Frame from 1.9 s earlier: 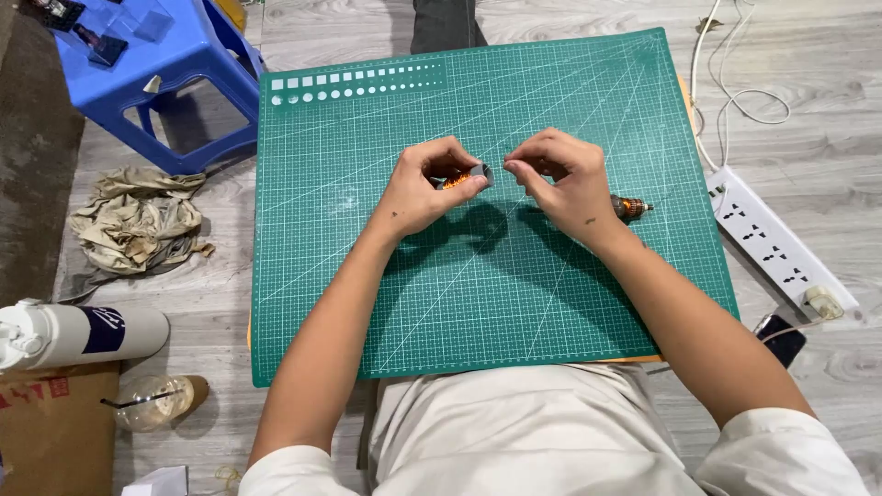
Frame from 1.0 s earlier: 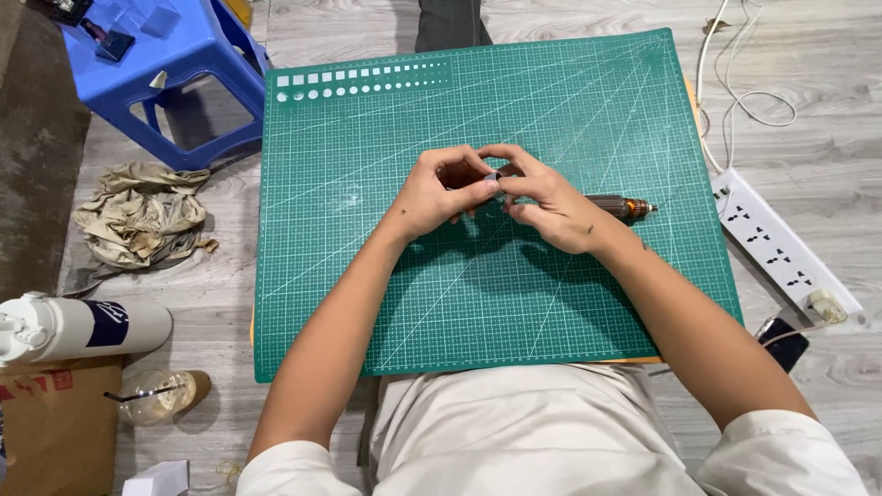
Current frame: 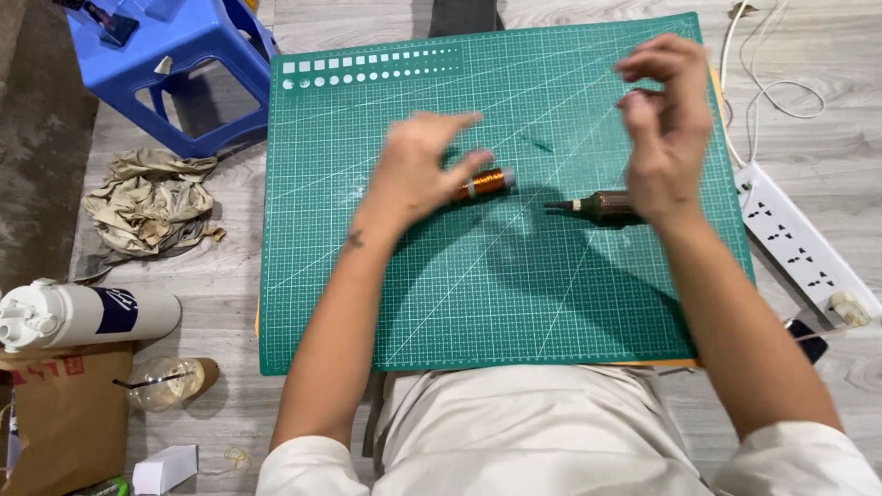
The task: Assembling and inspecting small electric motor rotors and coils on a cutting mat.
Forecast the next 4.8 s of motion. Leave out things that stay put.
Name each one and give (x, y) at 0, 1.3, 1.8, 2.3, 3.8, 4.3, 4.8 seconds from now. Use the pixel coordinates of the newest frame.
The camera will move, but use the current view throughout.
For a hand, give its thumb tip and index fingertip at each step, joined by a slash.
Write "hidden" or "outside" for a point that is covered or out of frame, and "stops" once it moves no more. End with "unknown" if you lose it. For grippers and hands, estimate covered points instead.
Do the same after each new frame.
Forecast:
grey tube spool wound with copper wire: (477, 186) (477, 186) (477, 186) (477, 186) (477, 186) (477, 186) (491, 64)
dark motor rotor with shaft: (612, 208) (612, 208) (612, 208) (612, 208) (612, 208) (587, 226) (483, 202)
right hand: (627, 102)/(618, 78) (639, 361)/(646, 337) (629, 380)/(642, 348) (776, 363)/(755, 371) (694, 234)/(744, 160) (579, 245)/(570, 220) (475, 211)/(485, 185)

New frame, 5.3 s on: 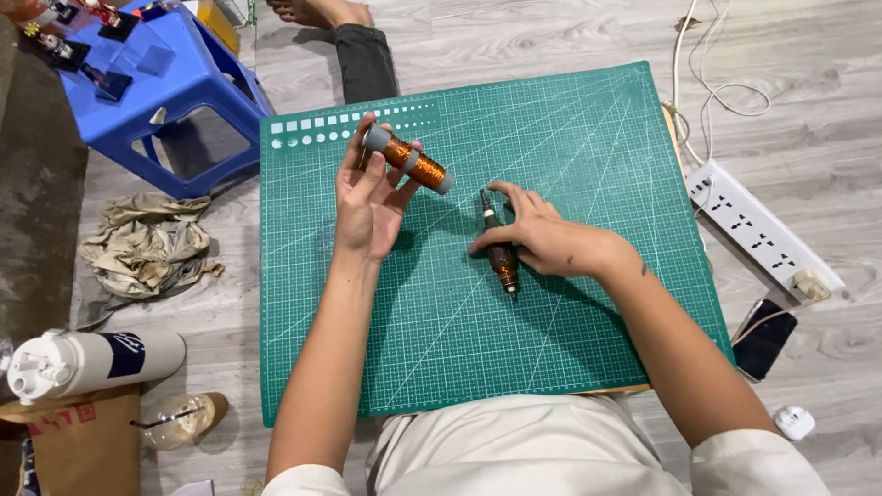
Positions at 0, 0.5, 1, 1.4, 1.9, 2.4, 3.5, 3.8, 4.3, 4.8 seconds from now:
grey tube spool wound with copper wire: (409, 161) (416, 179) (467, 206) (470, 207) (473, 204) (474, 204) (476, 222) (480, 224) (475, 225) (470, 228)
dark motor rotor with shaft: (500, 251) (463, 181) stops
left hand: (379, 152)/(371, 119) (388, 161)/(388, 125) (456, 182)/(459, 151) (463, 184)/(472, 159) (477, 206)/(472, 159) (477, 194)/(482, 170) (480, 201)/(498, 196) (485, 206)/(501, 205) (481, 201)/(500, 206) (476, 198)/(496, 205)
right hand: (523, 251)/(480, 245) (466, 198)/(474, 172) (478, 218)/(481, 208) (480, 211)/(488, 212) (504, 200)/(510, 207) (517, 180)/(519, 183) (511, 197)/(512, 198) (509, 202)/(509, 201) (516, 194)/(507, 197) (524, 184)/(515, 186)

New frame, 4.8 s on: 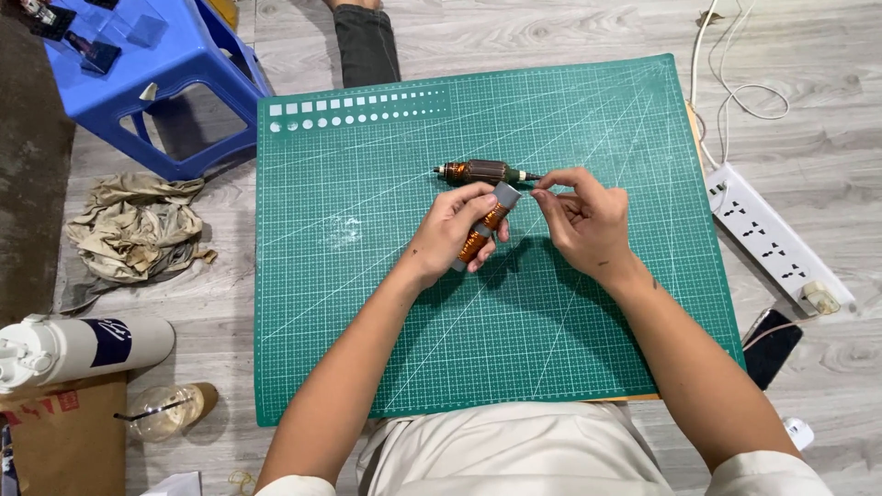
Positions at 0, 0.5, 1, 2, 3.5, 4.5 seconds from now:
grey tube spool wound with copper wire: (485, 227) (481, 232) (480, 229) (484, 221) (457, 211) (538, 190)
left hand: (492, 195)/(511, 203) (495, 205)/(504, 200) (493, 199)/(504, 199) (485, 183)/(511, 181) (452, 177)/(474, 172) (502, 197)/(500, 188)
right hand: (545, 182)/(536, 184) (533, 192)/(528, 191) (520, 197)/(512, 190) (506, 223)/(509, 222) (565, 167)/(583, 127) (527, 203)/(539, 168)

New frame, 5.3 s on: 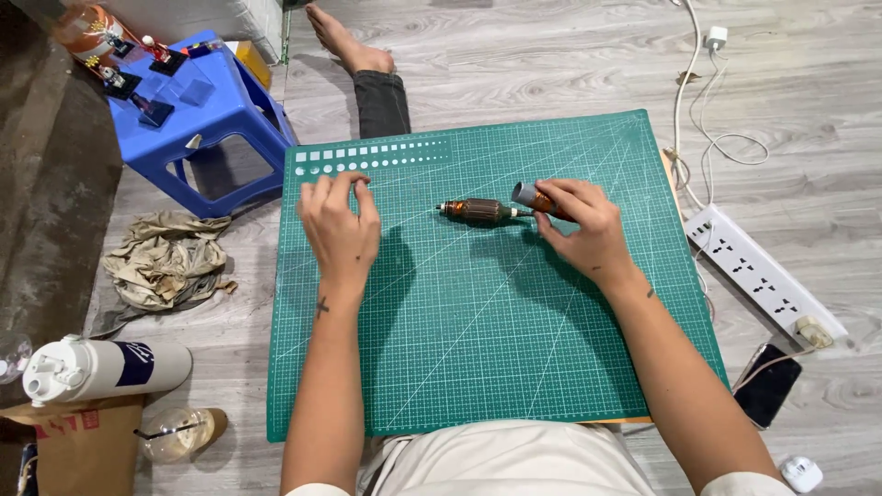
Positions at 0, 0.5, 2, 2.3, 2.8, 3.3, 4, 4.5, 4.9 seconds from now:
grey tube spool wound with copper wire: (546, 203) (513, 221) (585, 167) (586, 161) (595, 157) stops
dark motor rotor with shaft: (481, 212) (481, 212) (481, 212) (481, 212) (481, 212) (481, 212) (481, 212) (483, 208) (483, 193)
left hand: (356, 181)/(368, 182) (491, 234)/(482, 191) (155, 310)/(169, 305) (54, 351)/(72, 359) (414, 330)/(422, 320) (428, 373)/(429, 392) (511, 402)/(512, 401) (431, 244)/(417, 252) (452, 226)/(447, 210)
right hand: (537, 208)/(534, 183) (509, 228)/(502, 204) (590, 176)/(577, 147) (592, 170)/(582, 142) (497, 279)/(470, 213) (445, 361)/(417, 344) (553, 218)/(554, 221) (486, 223)/(490, 191) (478, 211)/(486, 186)

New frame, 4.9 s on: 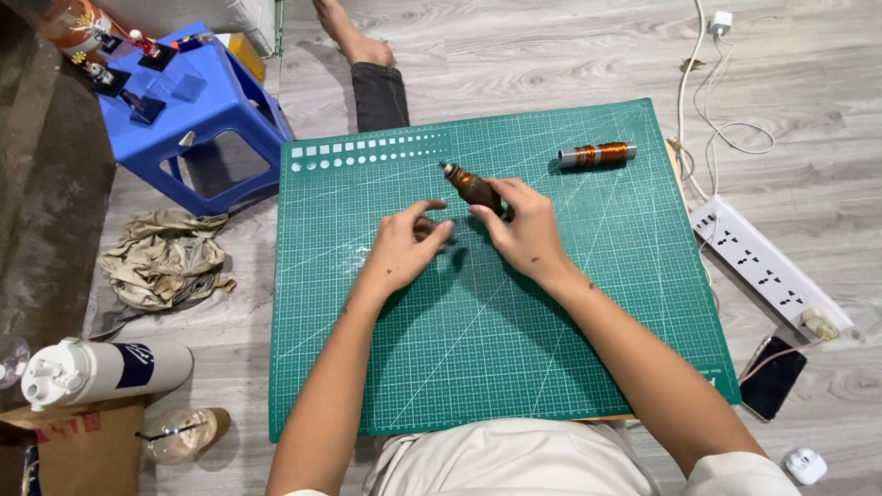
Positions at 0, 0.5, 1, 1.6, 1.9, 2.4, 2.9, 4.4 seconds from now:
dark motor rotor with shaft: (477, 192) (454, 197) (402, 202) (432, 217) (451, 234) (453, 247) (438, 231) (406, 217)
left hand: (447, 226)/(442, 210) (459, 204)/(453, 189) (448, 219)/(432, 199) (463, 237)/(451, 228) (469, 252)/(452, 252) (469, 267)/(450, 264) (459, 246)/(440, 245) (430, 230)/(413, 233)
right hand: (473, 210)/(480, 184) (462, 220)/(457, 189) (467, 217)/(447, 215) (463, 233)/(460, 191) (497, 198)/(517, 156) (496, 205)/(488, 202) (491, 225)/(487, 240) (456, 249)/(447, 244)

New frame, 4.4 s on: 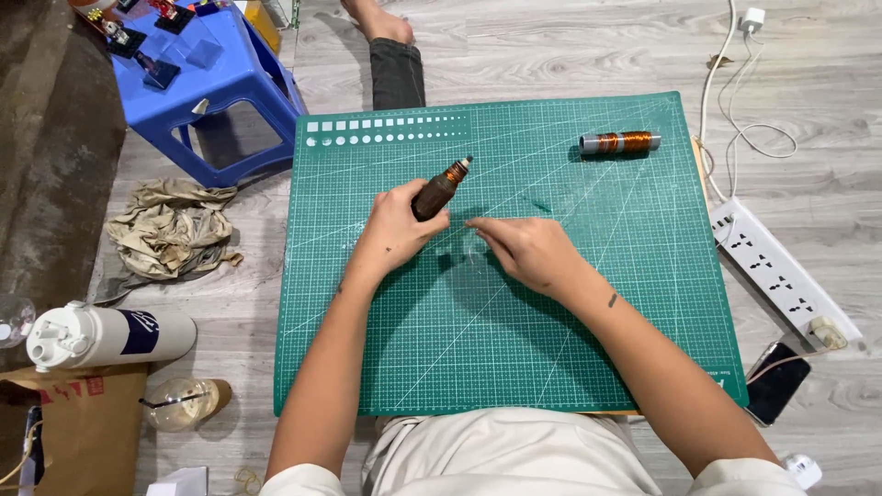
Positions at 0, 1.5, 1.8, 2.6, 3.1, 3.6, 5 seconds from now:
dark motor rotor with shaft: (434, 196) (494, 261) (450, 218) (476, 275) (477, 276) (476, 282) (466, 272)
left hand: (456, 211)/(438, 213) (478, 280)/(478, 245) (435, 245)/(436, 208) (452, 288)/(456, 258) (453, 296)/(458, 260) (452, 296)/(457, 265) (437, 290)/(442, 257)
right hand: (482, 232)/(473, 226) (518, 207)/(512, 213) (492, 282)/(466, 287) (499, 220)/(475, 218) (487, 242)/(466, 240) (479, 227)/(466, 236) (482, 225)/(458, 229)

